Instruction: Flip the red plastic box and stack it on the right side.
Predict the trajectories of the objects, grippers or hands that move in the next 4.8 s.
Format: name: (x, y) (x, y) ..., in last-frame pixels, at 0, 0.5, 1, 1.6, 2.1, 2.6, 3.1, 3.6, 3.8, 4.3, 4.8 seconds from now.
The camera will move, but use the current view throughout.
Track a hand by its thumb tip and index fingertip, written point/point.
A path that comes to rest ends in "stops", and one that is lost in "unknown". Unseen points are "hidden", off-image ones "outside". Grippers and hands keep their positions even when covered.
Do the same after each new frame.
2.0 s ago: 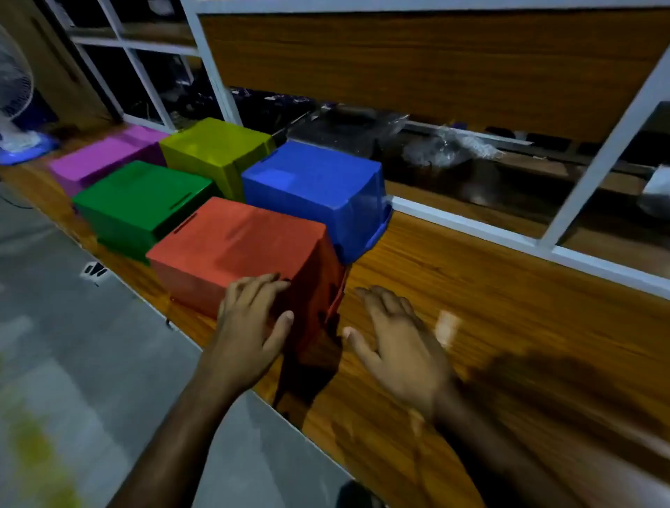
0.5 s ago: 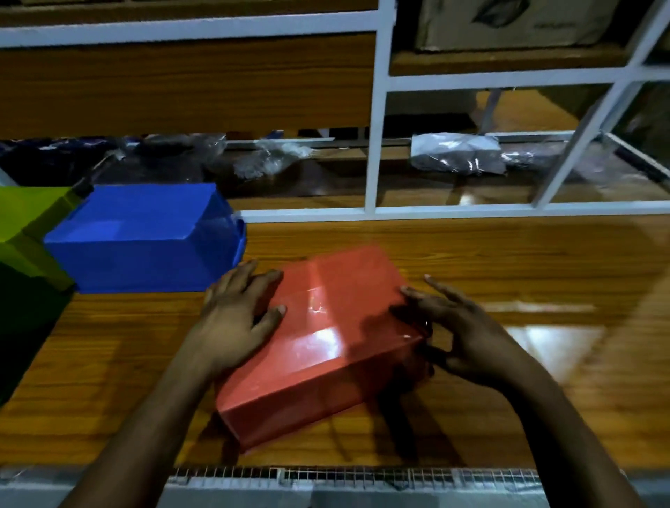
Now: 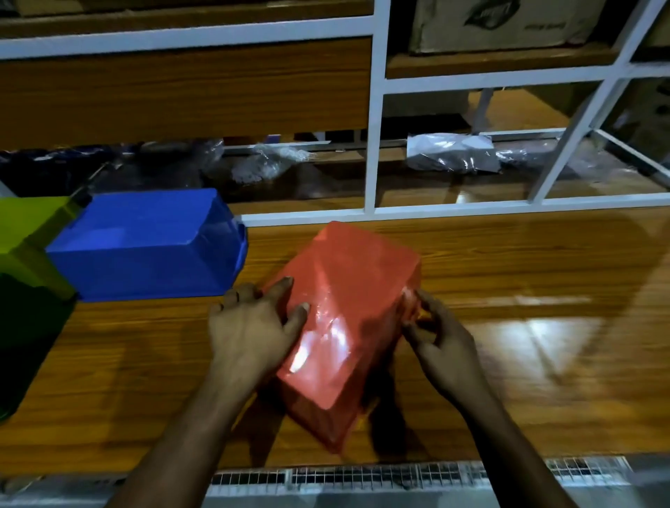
red plastic box: (343, 323) (355, 327) (374, 307) (377, 310) (360, 337) (349, 324) (347, 326) (333, 379) (335, 387) (354, 330) (354, 315)
left hand: (304, 304)/(284, 278) (335, 320)/(310, 298) (354, 291)/(331, 281) (331, 294)/(329, 254) (358, 268)/(349, 261) (286, 299)/(291, 295) (285, 309)/(272, 273) (356, 311)/(375, 289) (366, 300)/(367, 292) (301, 273)/(302, 269) (288, 280)/(293, 278)
right hand: (405, 322)/(413, 289) (407, 318)/(407, 289) (406, 275)/(392, 247) (416, 281)/(411, 268) (382, 269)/(365, 264) (415, 306)/(422, 292) (410, 309)/(412, 302) (379, 312)/(373, 288) (383, 312)/(382, 291) (398, 311)/(398, 288) (419, 295)/(414, 274)

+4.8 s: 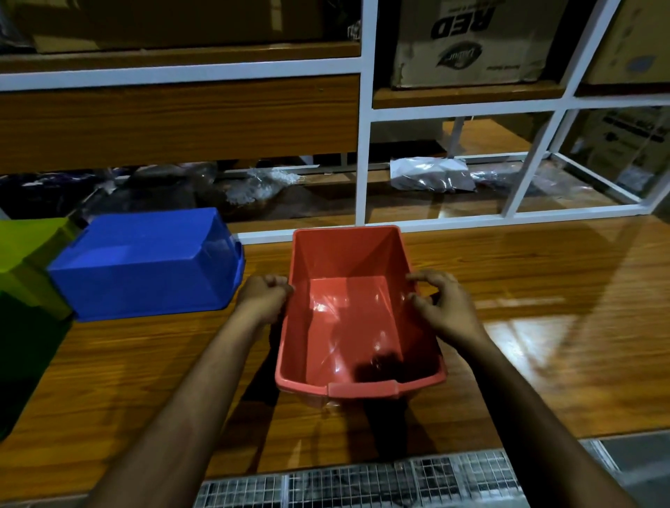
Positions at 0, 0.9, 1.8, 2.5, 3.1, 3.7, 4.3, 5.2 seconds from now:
red plastic box: (356, 314) (470, 338) outside outside outside outside outside outside
left hand: (290, 288)/(295, 286) (399, 291)/(408, 271) outside outside outside outside outside outside
right hand: (412, 295)/(407, 277) (565, 351)/(552, 331) outside outside outside outside outside outside

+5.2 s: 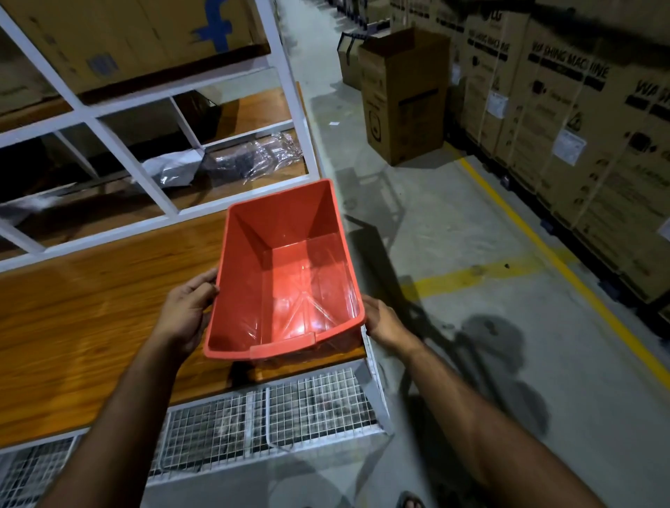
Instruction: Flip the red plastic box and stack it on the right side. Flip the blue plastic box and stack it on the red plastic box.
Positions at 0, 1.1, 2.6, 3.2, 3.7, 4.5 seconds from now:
red plastic box: (285, 274) (285, 276) (285, 276) (286, 277) (264, 281) hidden
left hand: (219, 290)/(229, 269) (221, 290)/(231, 270) (218, 291)/(229, 270) (214, 285)/(215, 263) (190, 303)/(187, 280) outside
right hand: (352, 301)/(343, 295) (352, 299)/(344, 297) (351, 302)/(340, 311) (359, 294)/(352, 288) (296, 262)/(297, 240) outside

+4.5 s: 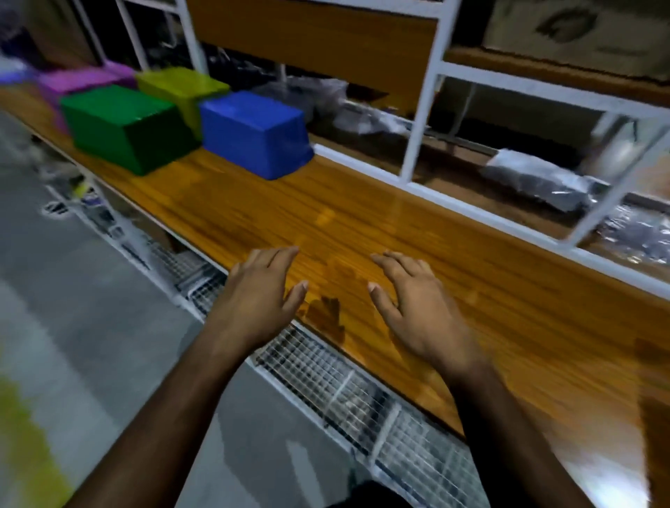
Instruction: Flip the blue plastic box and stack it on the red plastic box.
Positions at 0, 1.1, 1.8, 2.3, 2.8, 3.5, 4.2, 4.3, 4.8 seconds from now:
blue plastic box: (255, 133) (255, 133) (265, 170) (270, 194) (267, 176) (274, 182) (271, 181) (280, 187) (275, 191)
left hand: (306, 279)/(296, 241) (209, 141)/(212, 128) (226, 137)/(235, 135) (231, 139)/(235, 135) (225, 105)/(254, 122) (229, 130)/(236, 122) (227, 106)/(238, 116) (229, 120)/(239, 120) (220, 139)/(231, 135)
right hand: (372, 281)/(375, 252) (245, 142)/(256, 118) (189, 145)/(216, 147) (251, 156)/(275, 165) (236, 112)/(259, 114) (255, 131)/(281, 122) (246, 133)/(253, 121) (266, 148)/(283, 144) (279, 170)/(295, 154)

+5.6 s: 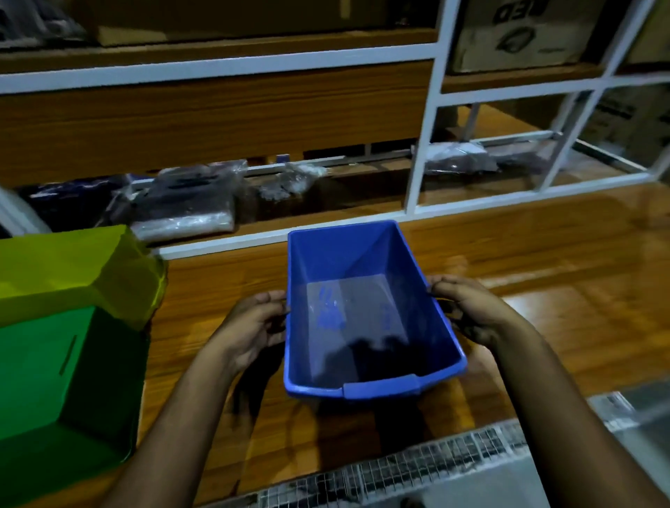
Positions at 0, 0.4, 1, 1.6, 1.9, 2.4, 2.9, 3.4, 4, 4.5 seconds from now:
blue plastic box: (361, 312) (495, 349) outside outside outside outside outside outside outside outside
left hand: (289, 306)/(298, 295) (415, 321)/(425, 304) outside outside outside outside outside outside outside outside
right hand: (428, 291)/(420, 288) (591, 362)/(576, 346) outside outside outside outside outside outside outside outside

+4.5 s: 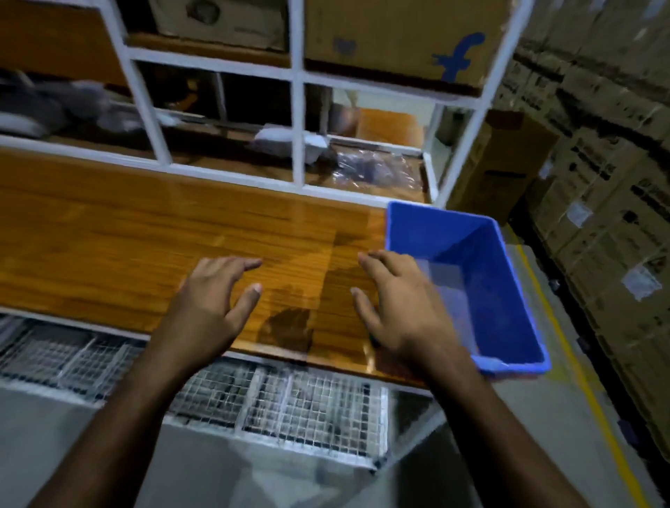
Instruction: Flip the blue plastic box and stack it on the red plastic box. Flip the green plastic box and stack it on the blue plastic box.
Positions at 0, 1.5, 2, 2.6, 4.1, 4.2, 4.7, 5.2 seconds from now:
left hand: (258, 284)/(261, 261) outside outside outside outside outside outside outside
right hand: (356, 288)/(364, 255) outside outside outside outside outside outside outside

